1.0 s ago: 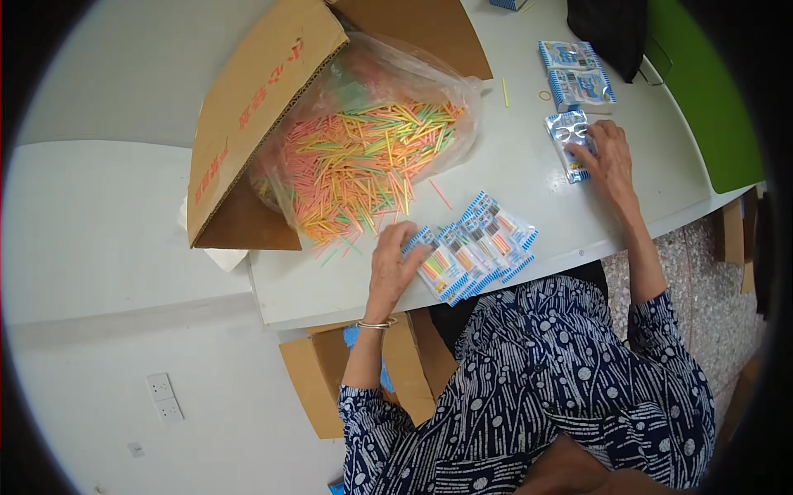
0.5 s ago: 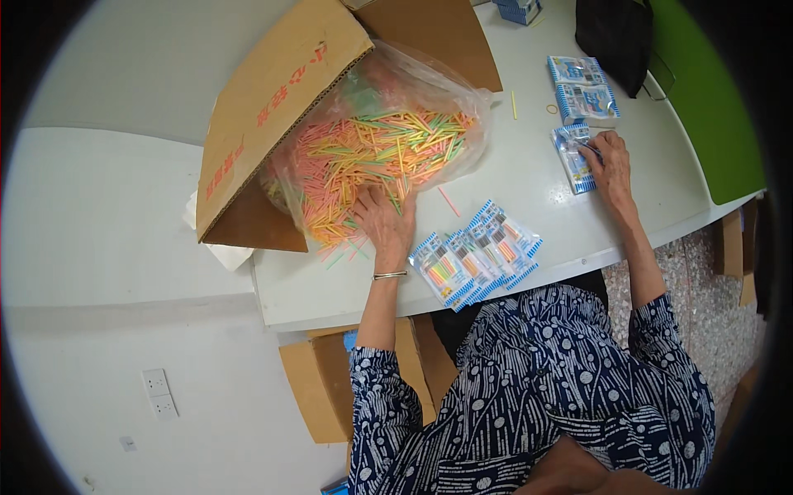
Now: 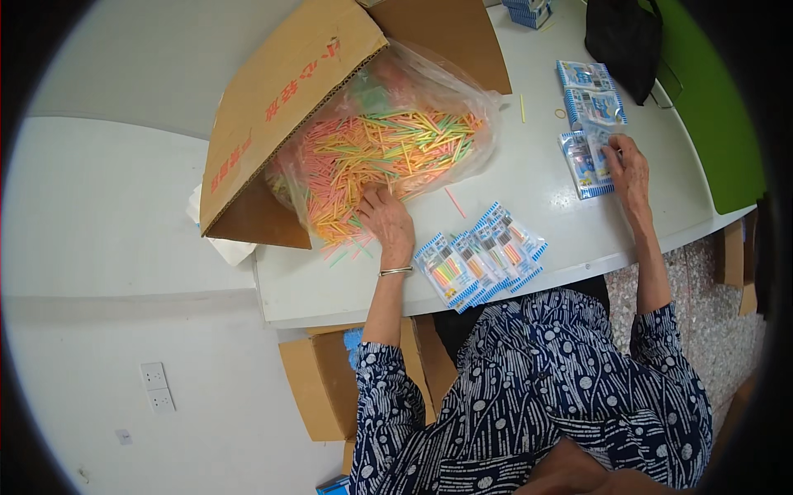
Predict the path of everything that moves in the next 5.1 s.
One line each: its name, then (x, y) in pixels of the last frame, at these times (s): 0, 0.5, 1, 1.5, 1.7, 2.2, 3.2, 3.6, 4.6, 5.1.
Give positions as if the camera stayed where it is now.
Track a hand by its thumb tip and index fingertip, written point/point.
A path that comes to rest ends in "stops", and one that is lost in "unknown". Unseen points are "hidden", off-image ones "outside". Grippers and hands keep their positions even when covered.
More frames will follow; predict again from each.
blue and clear plastic packet: (598, 157) (599, 157) (549, 168) (542, 176) (543, 175) (526, 167) (421, 165) (410, 159) (431, 189) (440, 198)
small bunch of colorful sticks: hidden hidden hidden hidden hidden hidden (369, 200) (378, 176) (352, 172) (375, 176)
left hand: (393, 197)/(382, 186) (344, 197)/(353, 194) (398, 219)/(362, 209) (390, 221)/(359, 210) (386, 222)/(364, 209) (380, 223)/(353, 212) (345, 178)/(353, 178) (385, 166)/(385, 165) (332, 163)/(347, 156) (368, 165)/(380, 163)
right hand: (611, 150)/(613, 143) (612, 151)/(616, 131) (563, 170)/(555, 154) (558, 170)/(553, 151) (557, 166)/(554, 156) (537, 162)/(535, 156) (428, 160)/(416, 160) (417, 158)/(405, 156) (434, 188)/(428, 188) (445, 200)/(435, 200)

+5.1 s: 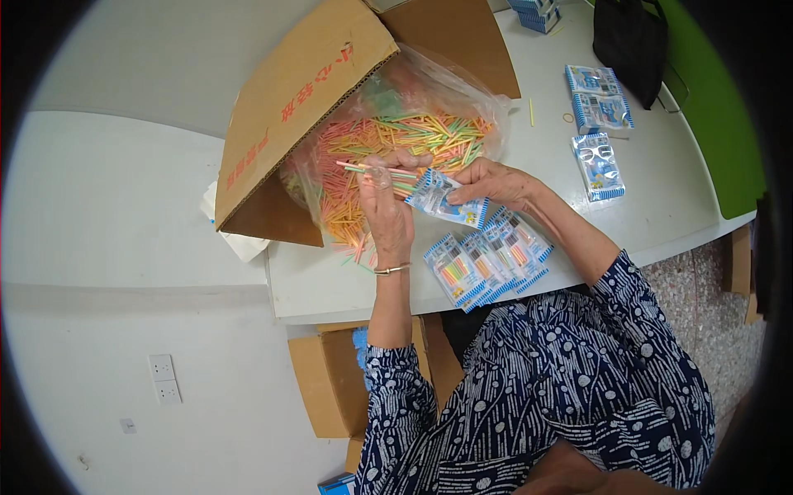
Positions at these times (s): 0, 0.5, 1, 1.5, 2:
blue and clear plastic packet: (449, 199) (454, 210) (458, 211) (459, 214) (454, 200)
small bunch of colorful sticks: (385, 177) (395, 189) (403, 191) (419, 196) (456, 204)
left hand: (378, 166)/(390, 164) (385, 176)/(402, 173) (396, 180)/(418, 177) (418, 183)/(427, 174) (431, 187)/(421, 171)

